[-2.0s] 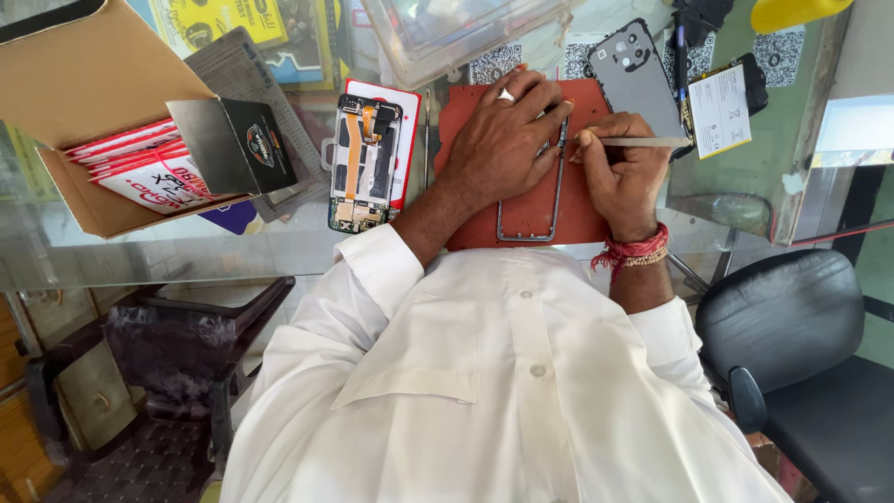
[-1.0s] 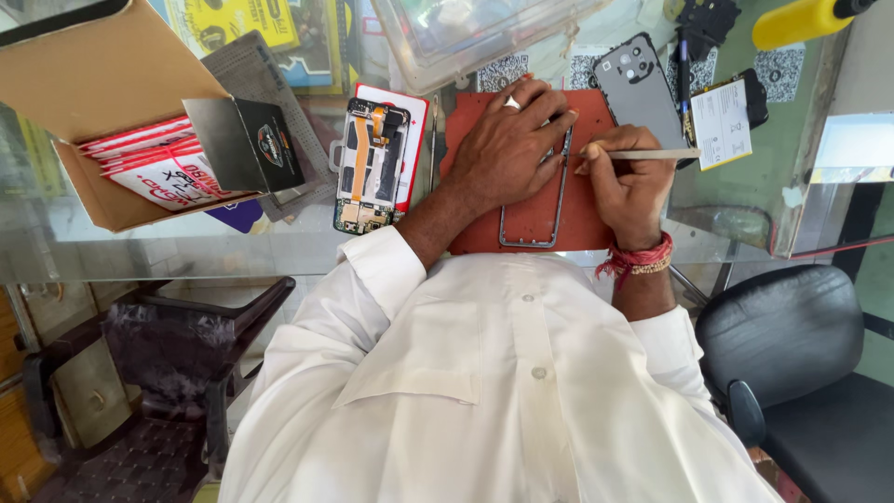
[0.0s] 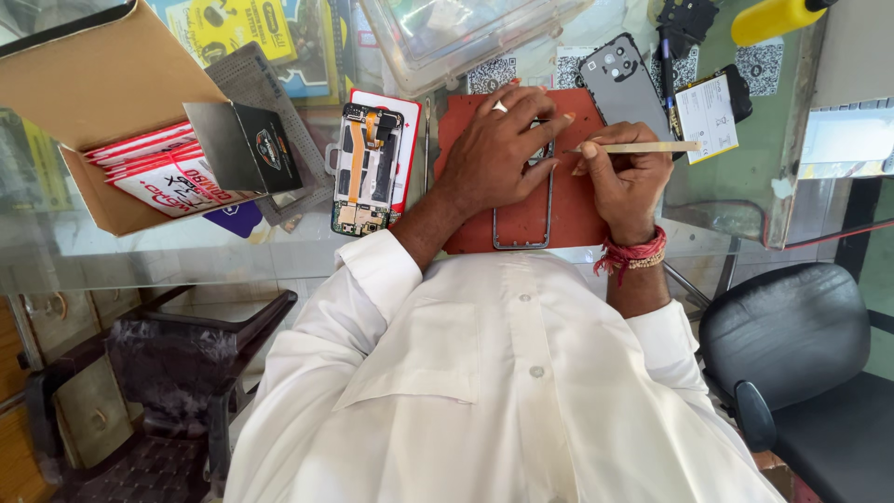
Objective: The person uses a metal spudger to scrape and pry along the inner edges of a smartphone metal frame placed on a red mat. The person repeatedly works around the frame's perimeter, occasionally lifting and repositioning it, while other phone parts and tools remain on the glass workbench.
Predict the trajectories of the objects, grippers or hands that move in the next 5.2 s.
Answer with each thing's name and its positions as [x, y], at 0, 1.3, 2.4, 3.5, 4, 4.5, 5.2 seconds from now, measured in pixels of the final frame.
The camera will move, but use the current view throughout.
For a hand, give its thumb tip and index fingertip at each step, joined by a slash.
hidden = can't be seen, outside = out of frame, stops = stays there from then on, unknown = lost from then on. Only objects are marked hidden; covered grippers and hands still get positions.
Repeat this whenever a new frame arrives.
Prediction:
metal tweezers (pry tool): [634, 147] [618, 189] [614, 193] [612, 192] [611, 188] [613, 175] [614, 176]
right hand: [587, 142]/[599, 144] [592, 172]/[598, 162] [582, 178]/[587, 174] [579, 178]/[586, 174] [577, 174]/[584, 170] [577, 164]/[583, 156] [579, 164]/[583, 157]

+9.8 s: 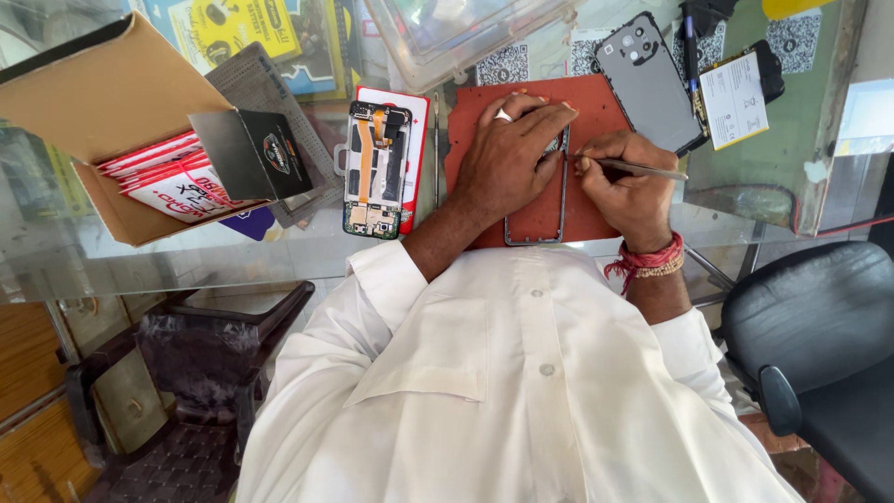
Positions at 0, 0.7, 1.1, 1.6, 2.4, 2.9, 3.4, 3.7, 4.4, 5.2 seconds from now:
metal tweezers (pry tool): [629, 166] [627, 167] [627, 166] [654, 159] [576, 186] [569, 206] [695, 207] [756, 156] [625, 175] [627, 163]
left hand: [554, 156]/[570, 108] [551, 154]/[569, 107] [551, 154]/[569, 108] [553, 152]/[569, 104] [531, 127]/[555, 76] [529, 127]/[555, 80] [557, 141]/[560, 86] [560, 160]/[572, 89] [563, 159]/[578, 80] [561, 154]/[575, 90]
right hand: [587, 159]/[591, 153] [587, 159]/[591, 155] [587, 159]/[590, 153] [601, 152]/[609, 149] [565, 156]/[572, 151] [578, 161]/[585, 161] [673, 179]/[693, 204] [718, 161]/[703, 168] [590, 145]/[596, 141] [592, 136]/[595, 130]

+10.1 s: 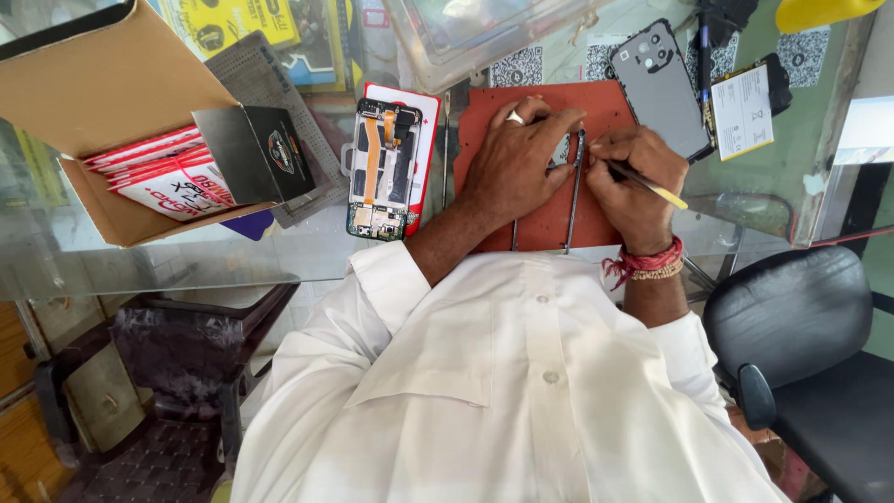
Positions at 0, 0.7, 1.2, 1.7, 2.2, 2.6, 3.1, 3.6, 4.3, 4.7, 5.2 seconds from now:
metal tweezers (pry tool): [637, 176] [607, 193] [604, 182] [639, 177] [636, 177] [638, 174] [640, 172] [641, 172] [640, 162] [643, 165] [648, 158]
right hand: [596, 158]/[599, 153] [584, 156]/[587, 156] [583, 155]/[588, 150] [597, 154]/[601, 149] [597, 153]/[599, 147] [595, 153]/[599, 148] [598, 153]/[598, 146] [597, 151]/[597, 144] [595, 147]/[597, 139] [595, 146]/[597, 141] [600, 138]/[603, 134]

